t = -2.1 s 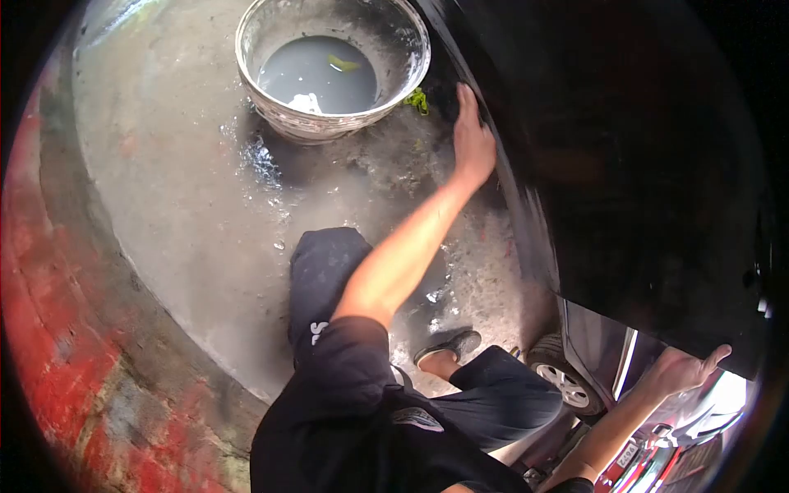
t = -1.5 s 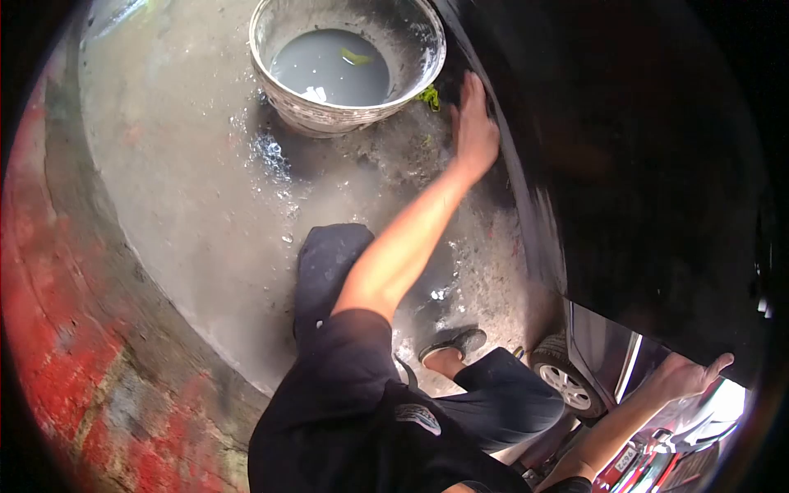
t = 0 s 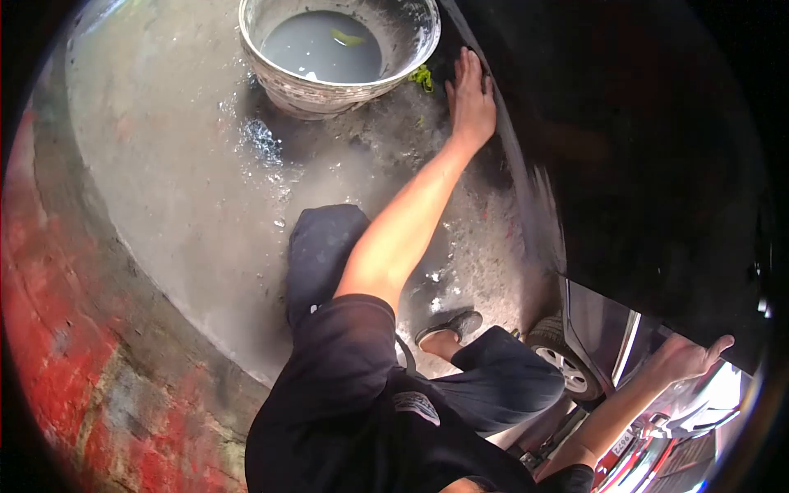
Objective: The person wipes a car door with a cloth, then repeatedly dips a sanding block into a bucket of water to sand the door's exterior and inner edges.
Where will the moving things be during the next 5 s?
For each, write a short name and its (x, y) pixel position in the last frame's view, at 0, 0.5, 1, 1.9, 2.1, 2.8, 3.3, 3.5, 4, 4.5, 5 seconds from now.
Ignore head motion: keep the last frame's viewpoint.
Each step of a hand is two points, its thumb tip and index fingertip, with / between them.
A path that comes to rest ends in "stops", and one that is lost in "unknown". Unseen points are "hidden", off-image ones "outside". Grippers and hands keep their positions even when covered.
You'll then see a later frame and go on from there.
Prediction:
black car door: (629, 148) (626, 143) (633, 139) (609, 131) (600, 128) (623, 134) (626, 148) (637, 143) (638, 174) (641, 186) (635, 157)
small dark piece of sandpaper: (471, 68) (482, 86) (482, 67) (448, 3) outside (484, 57) (505, 122) (527, 194) (540, 259) (524, 177) (504, 229)
left hand: (491, 88)/(472, 58) (500, 103)/(480, 72) (499, 79)/(479, 51) (457, 4)/outside outside (502, 67)/(479, 45) (525, 131)/(498, 106) (536, 198)/(520, 176) (543, 255)/(534, 235) (535, 186)/(523, 150) (499, 234)/(508, 217)
right hand: (730, 334)/(725, 312) (730, 335)/(729, 313) (733, 326)/(729, 312) (724, 330)/(720, 311) (728, 327)/(723, 306) (731, 312)/(727, 291) (730, 316)/(729, 289) (733, 315)/(732, 287) (729, 306)/(732, 283) (732, 308)/(734, 296) (728, 300)/(724, 293)

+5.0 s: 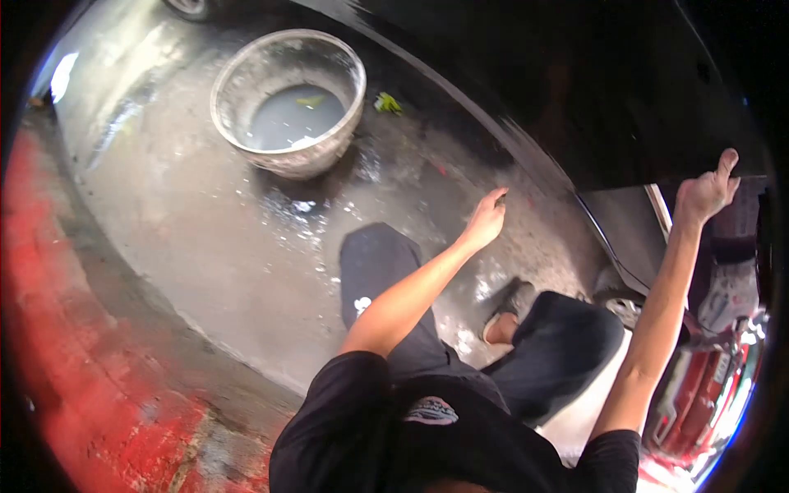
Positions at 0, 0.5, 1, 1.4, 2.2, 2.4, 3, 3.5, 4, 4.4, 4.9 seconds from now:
black car door: (567, 74) (548, 52) (628, 74) (635, 66) (507, 4) (502, 9) outside (515, 3) outside hidden hidden
small dark piece of sandpaper: (502, 200) (317, 101) (332, 105) (323, 109) (304, 107) (274, 113) hidden hidden hidden hidden hidden
dark sanding pad with yellow edge: (309, 101) (309, 101) (309, 101) (309, 101) (309, 101) (309, 101) (326, 114) (350, 88) (343, 82) (427, 140) (417, 260)
left hand: (498, 206)/(503, 188) (321, 112)/(319, 85) (333, 109)/(325, 101) (327, 111)/(319, 106) (306, 113)/(303, 106) (303, 118)/(300, 104) (327, 105)/(330, 103) (349, 98)/(353, 89) (354, 87)/(353, 74) (450, 144)/(436, 121) (428, 254)/(420, 242)
right hand: (729, 150)/(726, 148) (707, 145)/(710, 139) (717, 153)/(722, 144) (710, 159)/(721, 153) (693, 183)/(710, 173) (697, 197)/(712, 178) (692, 204)/(714, 177) (695, 197)/(713, 185) (672, 179)/(684, 162) unknown

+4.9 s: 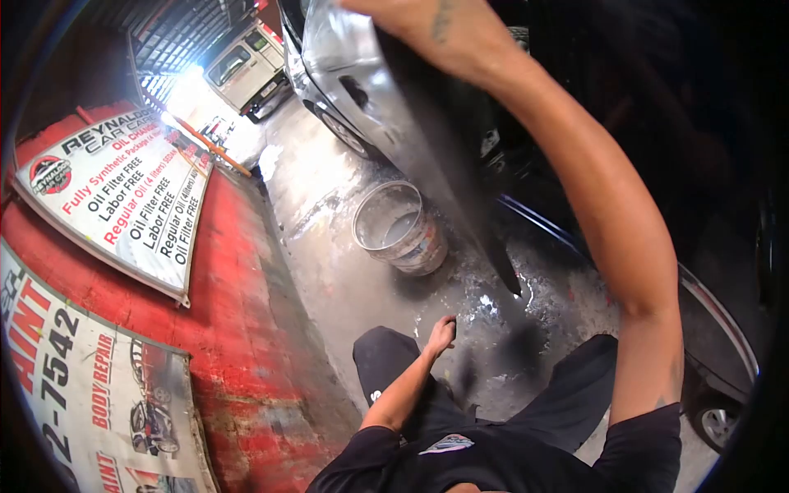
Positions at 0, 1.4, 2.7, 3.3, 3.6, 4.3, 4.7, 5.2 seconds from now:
black car door: (419, 123) (418, 187) (404, 209) (420, 152) (444, 170) (469, 165) stops
dark sanding pad with yellow edge: (451, 329) (473, 343) (467, 267) (444, 243) (457, 248) (420, 200) (444, 230) (447, 222)
left hand: (452, 322)/(456, 316) (474, 345)/(475, 335) (478, 270)/(466, 256) (452, 241)/(443, 232) (470, 252)/(460, 240) (418, 196)/(415, 190) (454, 231)/(444, 220) (460, 226)/(451, 217)
right hand: outside (303, 18)/outside (422, 136)/(405, 117) (489, 109)/(478, 76) (474, 118)/(456, 90) (478, 106)/(469, 79) (471, 103)/(463, 78) (459, 100)/(460, 77)

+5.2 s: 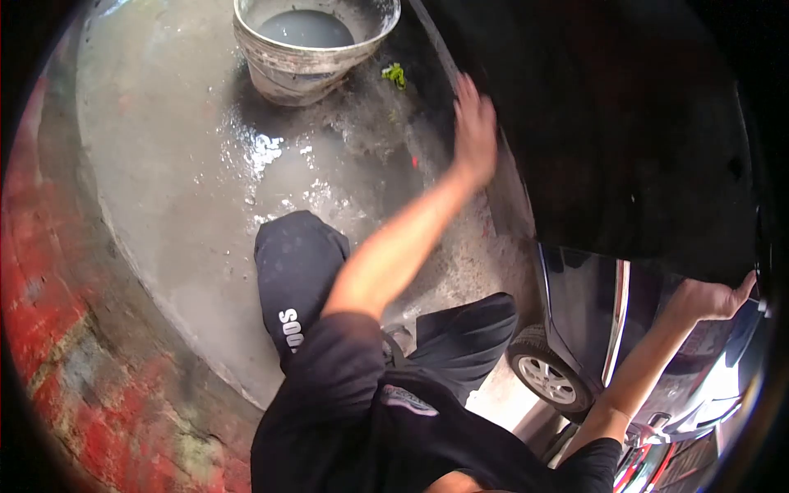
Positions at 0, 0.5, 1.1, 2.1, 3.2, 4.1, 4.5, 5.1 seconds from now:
black car door: (604, 105) (604, 121) (617, 142) (613, 119) (586, 87) (589, 78) (593, 83) (592, 83)
dark sanding pad with yellow edge: (472, 94) (461, 56) (503, 100) (522, 178) (449, 0) outside (479, 51) (437, 1)
left hand: (492, 117)/(473, 87) (483, 72)/(460, 48) (520, 119)/(499, 86) (532, 168)/(509, 133) (465, 6)/outside outside (494, 53)/(471, 28) (461, 5)/outside
right hand: (747, 273)/(751, 249) (744, 278)/(747, 251) (732, 294)/(750, 258) (729, 272)/(742, 259) (742, 260)/(737, 237) (744, 260)/(739, 236) (745, 263)/(740, 237) (747, 255)/(741, 225)

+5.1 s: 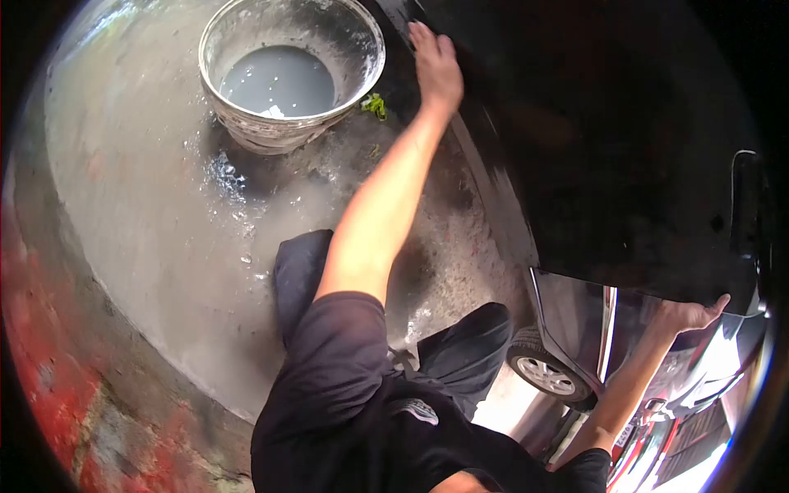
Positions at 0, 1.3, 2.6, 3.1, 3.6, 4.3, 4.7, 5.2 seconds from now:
black car door: (586, 123) (582, 108) (586, 121) (591, 129) (611, 164) (599, 164) (590, 167) (594, 146)
dark sanding pad with yellow edge: (427, 42) (442, 66) (492, 168) (509, 183) (484, 122) (274, 38) (284, 107) (379, 32)
left hand: (454, 48)/(427, 33) (459, 67)/(433, 45) (524, 177)/(482, 138) (535, 193)/(499, 154) (483, 119)/(466, 89) (281, 42)/(275, 34) (296, 123)/(294, 119) (372, 32)/(366, 10)
right hand: (726, 293)/(723, 263) (724, 302)/(722, 273) (726, 302)/(724, 275) (725, 295)/(722, 268) (710, 286)/(721, 277) (713, 315)/(722, 272) (724, 290)/(723, 257) (708, 293)/(712, 273)

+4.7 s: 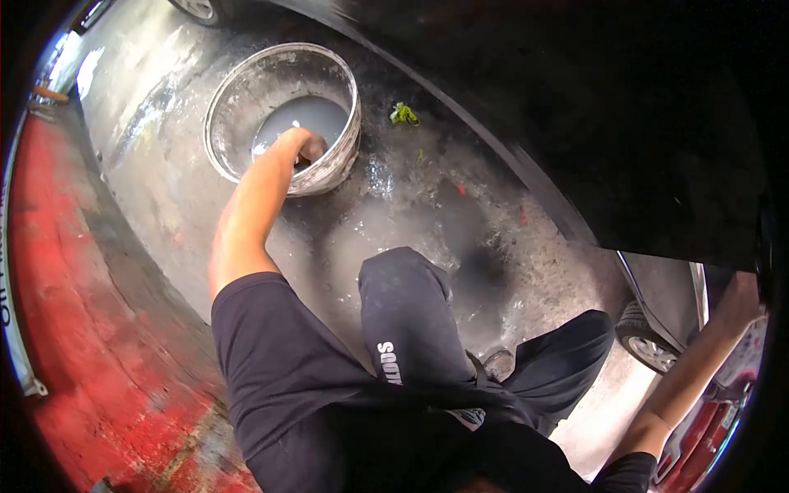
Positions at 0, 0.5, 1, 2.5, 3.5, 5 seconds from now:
black car door: (598, 105) (602, 74) (605, 67) (606, 67) (586, 44) (586, 31)
dark sanding pad with yellow edge: (304, 157) (317, 75) (499, 122) (522, 159) (362, 36) (362, 33)
left hand: (318, 167)/(320, 162) (307, 81)/(297, 62) (529, 126)/(484, 103) (543, 161)/(507, 129) (384, 34)/(355, 22) (390, 32)/(363, 22)

